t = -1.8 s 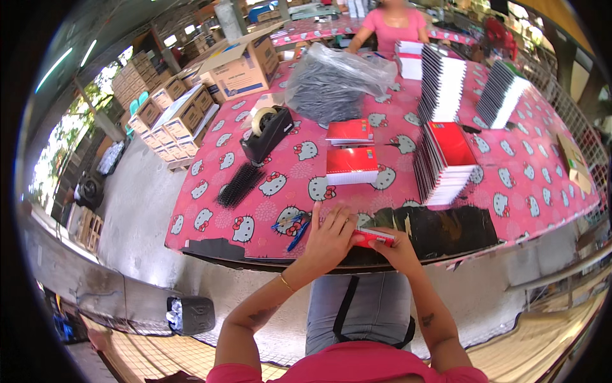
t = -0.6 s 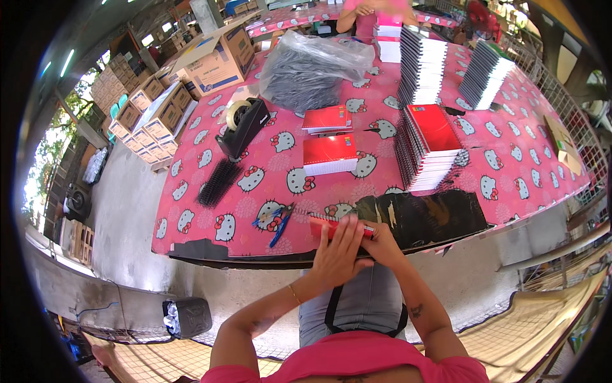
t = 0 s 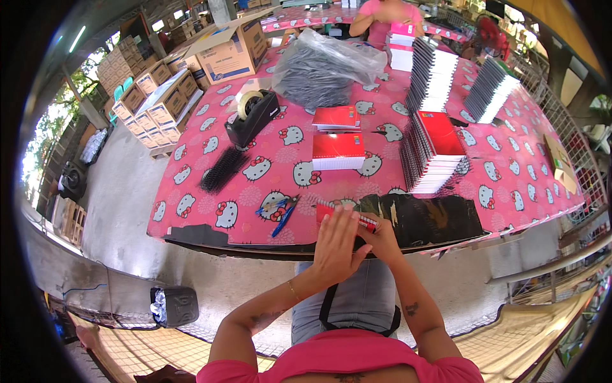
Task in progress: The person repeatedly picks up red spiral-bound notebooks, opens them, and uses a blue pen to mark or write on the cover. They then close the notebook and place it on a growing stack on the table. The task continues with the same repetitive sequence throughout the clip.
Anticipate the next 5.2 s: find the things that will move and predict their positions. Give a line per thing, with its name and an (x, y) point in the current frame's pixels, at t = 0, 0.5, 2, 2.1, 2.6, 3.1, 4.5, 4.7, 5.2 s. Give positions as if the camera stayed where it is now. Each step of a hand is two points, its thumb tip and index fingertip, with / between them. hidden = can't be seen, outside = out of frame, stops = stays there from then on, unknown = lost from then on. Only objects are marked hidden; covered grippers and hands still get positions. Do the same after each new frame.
red spiral notebook: (346, 218) (355, 211) (406, 137) (429, 109) (440, 131) stops
red spiral notebook: (338, 146) (338, 146) (338, 146) (338, 146) (338, 146) (354, 178) (352, 216) (352, 212) (352, 226)
left hand: (370, 247)/(355, 212) (328, 212)/(330, 190) (390, 144)/(387, 126) (423, 119)/(416, 104) (414, 137)/(408, 122) (341, 186)/(346, 176) (313, 214)/(315, 206) (315, 209)/(318, 202) (321, 222)/(323, 209)
right hand: (353, 229)/(351, 213) (354, 212)/(351, 202) (463, 155)/(467, 145) (462, 154)/(463, 145) (467, 155)/(469, 148) (381, 205)/(390, 186) (357, 222)/(356, 212) (359, 218)/(356, 209) (360, 229)/(357, 219)

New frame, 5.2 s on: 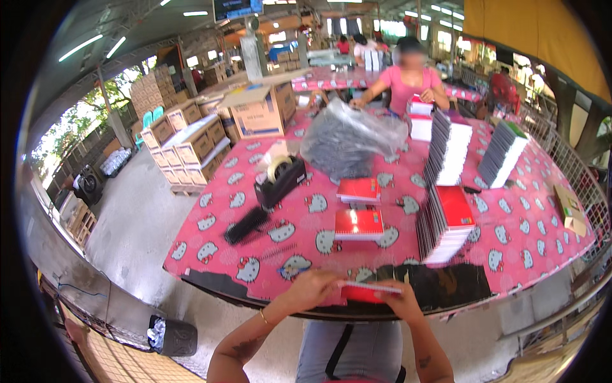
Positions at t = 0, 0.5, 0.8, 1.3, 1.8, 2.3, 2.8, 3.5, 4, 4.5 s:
red spiral notebook: (369, 292) (380, 296) (380, 298) (370, 297) (378, 291) (371, 289) (368, 289) (369, 275) (358, 288) (361, 284)
black spiral coil: (326, 271) (333, 273) (336, 273) (351, 283) (375, 278) (374, 279) (376, 274) (378, 268) hidden hidden
left hand: (340, 287)/(343, 275) (369, 308)/(355, 277) (365, 298)/(358, 274) (347, 296)/(350, 281) (375, 326)/(368, 288) (375, 322)/(369, 285) (385, 308)/(376, 274) (387, 313)/(377, 281) (350, 287)/(355, 273) (324, 278)/(326, 259)
right hand: (375, 295)/(373, 285) (383, 295)/(382, 287) (378, 296)/(378, 287) (374, 299)/(373, 290) (379, 294)/(379, 283) (373, 295)/(371, 284) (371, 296)/(369, 287) (373, 290)/(379, 268) (358, 295)/(357, 277) (362, 279)/(362, 269)

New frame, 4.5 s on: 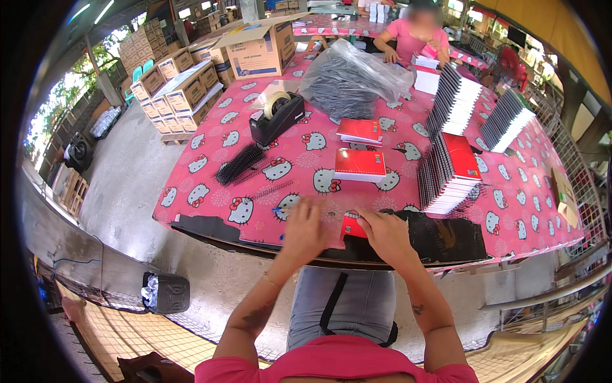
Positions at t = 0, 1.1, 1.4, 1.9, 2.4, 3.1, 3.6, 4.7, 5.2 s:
red spiral notebook: (363, 226) (363, 226) (429, 170) (458, 156) stops
red spiral notebook: (360, 162) (360, 162) (360, 162) (360, 162) (363, 157) (370, 217) (371, 220) stops
blue-handled pliers: (289, 218) (334, 229) (296, 207) (301, 206) stops
black spiral coil: (272, 190) (272, 190) (272, 190) (272, 190) (272, 190) (272, 190) (267, 192) (327, 202) (331, 200)
left hand: (320, 220)/(323, 199) (336, 235)/(336, 219) (298, 217)/(296, 204) (344, 182)/(345, 168) (352, 179)/(360, 167) (294, 187)/(292, 178) (274, 194)/(271, 193) (337, 212)/(335, 210) (343, 207)/(337, 208)
right hand: (361, 222)/(361, 211) (360, 224)/(361, 217) (443, 165)/(451, 154) (467, 147)/(477, 145) (439, 163)/(448, 144) (373, 220)/(378, 206) (374, 225)/(374, 216) stops

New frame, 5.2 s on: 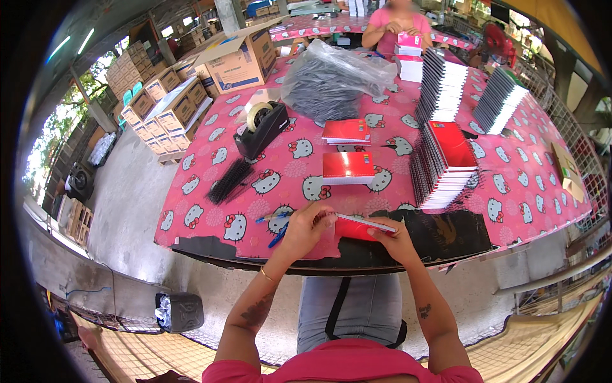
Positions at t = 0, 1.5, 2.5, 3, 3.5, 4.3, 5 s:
red spiral notebook: (364, 228) (348, 242) (347, 248) (347, 239) (357, 227) stops
blue-handled pliers: (279, 226) (279, 226) (279, 226) (279, 226) (279, 226) (327, 242) (285, 226)
black spiral coil: (311, 215) hidden (325, 245) (339, 231) (350, 222) hidden hidden
left hand: (334, 215)/(329, 216) (353, 241)/(330, 195) (364, 269)/(358, 239) (372, 275)/(363, 239) (340, 234)/(348, 221) (319, 235)/(333, 234) (333, 223)/(333, 205)
right hand: (369, 233)/(366, 222) (345, 245)/(341, 232) (356, 250)/(351, 236) (357, 247)/(354, 236) (357, 239)/(358, 218) (354, 221)/(352, 211) (356, 220)/(355, 207)

